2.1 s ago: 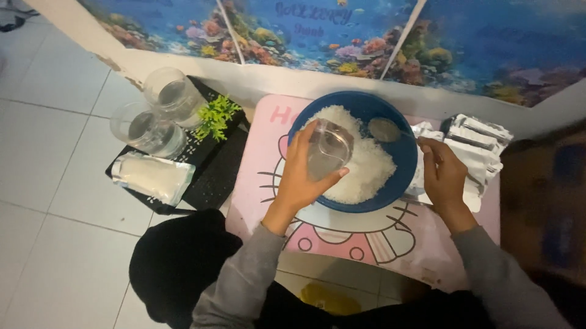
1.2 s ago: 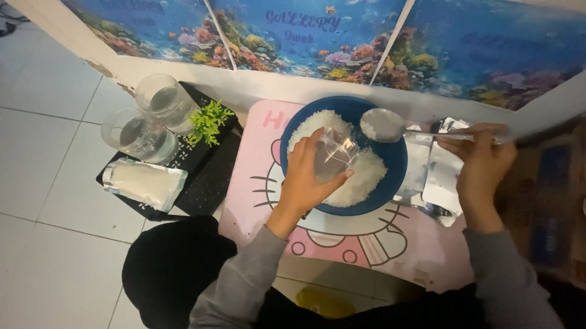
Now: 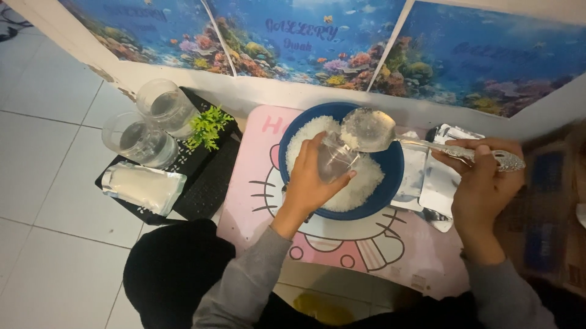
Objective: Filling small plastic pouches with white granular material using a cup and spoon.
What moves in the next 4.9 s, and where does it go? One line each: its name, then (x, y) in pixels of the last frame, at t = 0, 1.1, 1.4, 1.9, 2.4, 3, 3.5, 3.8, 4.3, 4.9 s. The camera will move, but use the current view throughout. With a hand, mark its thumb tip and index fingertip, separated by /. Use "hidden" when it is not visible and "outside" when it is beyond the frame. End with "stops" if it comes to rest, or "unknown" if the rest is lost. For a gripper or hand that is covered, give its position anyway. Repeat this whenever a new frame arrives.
clear plastic pouch: (336, 158) (333, 159) (333, 159) (330, 157) (326, 167) (338, 168) (333, 160) (354, 145) (358, 148) (368, 137)
large metal spoon: (426, 144) (419, 148) (416, 153) (411, 153) (404, 151) (405, 162) stops
left hand: (354, 173)/(326, 131) (352, 175)/(324, 133) (350, 176)/(324, 133) (348, 174)/(322, 133) (351, 185)/(297, 138) (365, 190)/(313, 135) (356, 176)/(304, 129) (358, 181)/(311, 115) (351, 196)/(352, 171) (351, 194)/(343, 161)
right hand: (482, 145)/(472, 147) (474, 150)/(465, 152) (462, 159)/(454, 158) (461, 164)/(451, 159) (426, 148)/(422, 147) (355, 186)/(394, 118) (330, 196)/(338, 179) (350, 181)/(344, 154) (356, 209)/(343, 159) (346, 195)/(348, 150)

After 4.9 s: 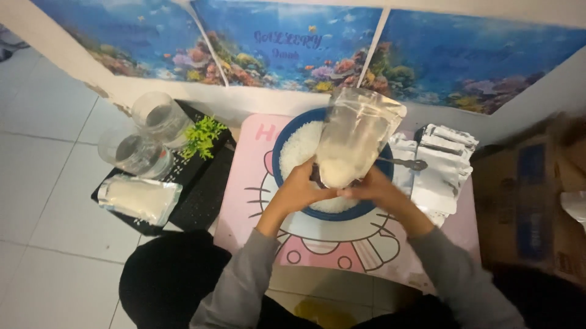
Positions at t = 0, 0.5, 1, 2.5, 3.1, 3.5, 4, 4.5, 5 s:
clear plastic pouch: (355, 137) (319, 152) (290, 155) (316, 164) (317, 161) (318, 160) stops
large metal spoon: (389, 161) (389, 161) (382, 157) (388, 151) (380, 155) (393, 151) (418, 129) (407, 137) (408, 139)
left hand: (342, 192)/(333, 161) (347, 176)/(290, 124) (311, 170)/(270, 127) (329, 183)/(304, 138) (332, 179)/(304, 136) (334, 177)/(305, 134) (338, 176)/(311, 135) stops
right hand: (338, 194)/(338, 151) (309, 188)/(316, 168) (405, 153)/(423, 156) (403, 163)/(398, 159) (401, 160)/(394, 162) (428, 156)/(418, 154) (475, 139)/(468, 136) (467, 141)/(454, 142) (467, 145)/(456, 148)

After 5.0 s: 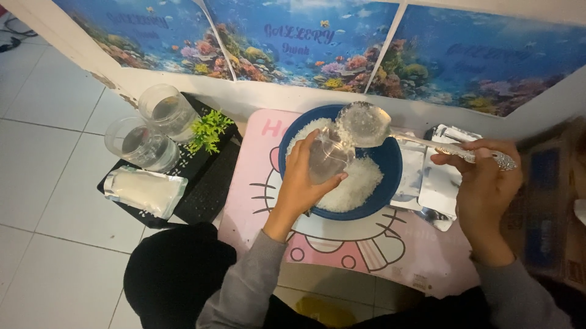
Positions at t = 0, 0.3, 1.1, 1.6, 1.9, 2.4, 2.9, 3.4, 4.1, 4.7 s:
clear plastic pouch: (329, 156) (329, 156) (328, 158) (328, 159) (328, 158) (325, 157) (332, 169) (338, 168) (374, 141) (357, 142)
large metal spoon: (421, 142) (423, 140) (417, 143) (416, 145) (426, 141) (421, 137) (386, 154) (383, 173) hidden hidden
left hand: (344, 175)/(319, 131) (345, 174)/(319, 130) (345, 175)/(319, 131) (344, 176)/(319, 132) (343, 176)/(318, 131) (342, 176)/(312, 131) (349, 186)/(313, 136) (357, 188)/(319, 138) (319, 164)/(315, 133) (382, 170)/(322, 122)
right hand: (482, 149)/(471, 152) (485, 150)/(473, 152) (480, 156)/(467, 154) (478, 167)/(466, 162) (494, 170)/(482, 158) (464, 153)/(457, 148) (404, 160)/(420, 138) (342, 226)/(345, 199) (355, 183)/(355, 161) (351, 184)/(353, 174)

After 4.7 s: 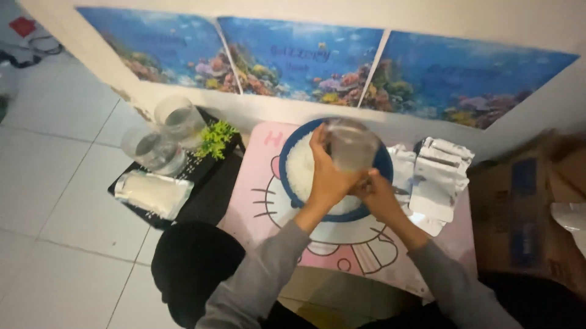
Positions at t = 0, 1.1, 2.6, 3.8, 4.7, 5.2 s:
clear plastic pouch: (352, 146) (310, 149) (312, 151) (326, 154) (331, 153) (331, 152)
large metal spoon: hidden (373, 177) (359, 156) (377, 159) (406, 141) (402, 140)
left hand: (373, 168)/(321, 127) (331, 163)/(290, 130) (330, 163)/(294, 129) (341, 168)/(310, 134) (343, 168)/(320, 133) (343, 168)/(319, 133)
right hand: (347, 186)/(349, 178) (391, 186)/(406, 190) (371, 172)/(368, 165) (399, 170)/(389, 167) (444, 154)/(437, 153) (443, 157)/(435, 156)

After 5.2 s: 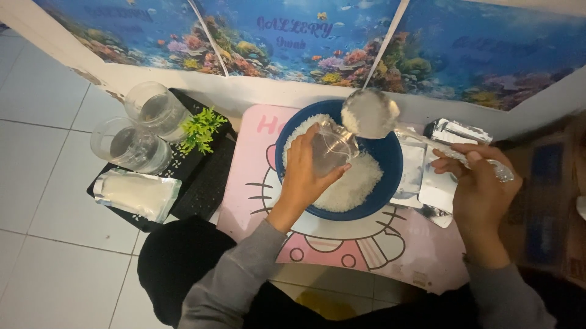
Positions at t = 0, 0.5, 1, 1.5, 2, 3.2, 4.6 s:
clear plastic pouch: (333, 149) (332, 149) (332, 150) (332, 151) (333, 151) (330, 152) (341, 169)
large metal spoon: (421, 138) (423, 139) (418, 141) (416, 151) (419, 153) (421, 155) (417, 182)
left hand: (348, 167)/(319, 125) (347, 166)/(319, 125) (346, 167)/(318, 126) (346, 168)/(317, 125) (347, 169)/(318, 126) (346, 169)/(316, 127) (357, 191)/(322, 138)
right hand: (467, 154)/(457, 153) (467, 154)/(456, 153) (467, 152)/(454, 152) (465, 155)/(451, 155) (466, 156)/(455, 153) (465, 152)/(460, 155) (345, 213)/(371, 158)

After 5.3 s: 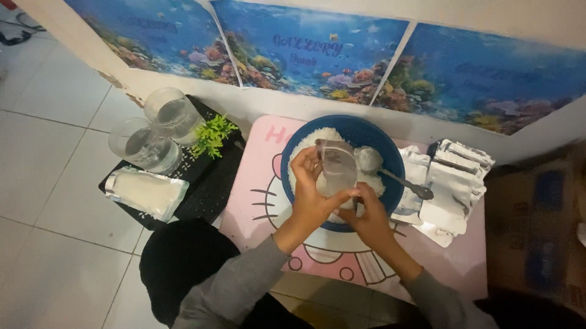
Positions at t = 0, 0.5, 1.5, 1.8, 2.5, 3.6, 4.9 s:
clear plastic pouch: (337, 170) (382, 158) (382, 150) (358, 163) (306, 158) (322, 172) (324, 171)
large metal spoon: (395, 176) (395, 176) (395, 176) (395, 176) (393, 177) (386, 156) (386, 154)
left hand: (356, 192)/(309, 150) (360, 207)/(350, 173) (361, 205)/(345, 163) (372, 208)/(328, 144) (325, 176)/(283, 129) (335, 194)/(312, 142) (337, 192)/(316, 141)
right hand: (333, 212)/(346, 185) (366, 205)/(373, 165) (367, 195)/(369, 166) (356, 200)/(358, 179) (403, 192)/(419, 187) (402, 175)/(399, 168) (402, 173)/(399, 162)

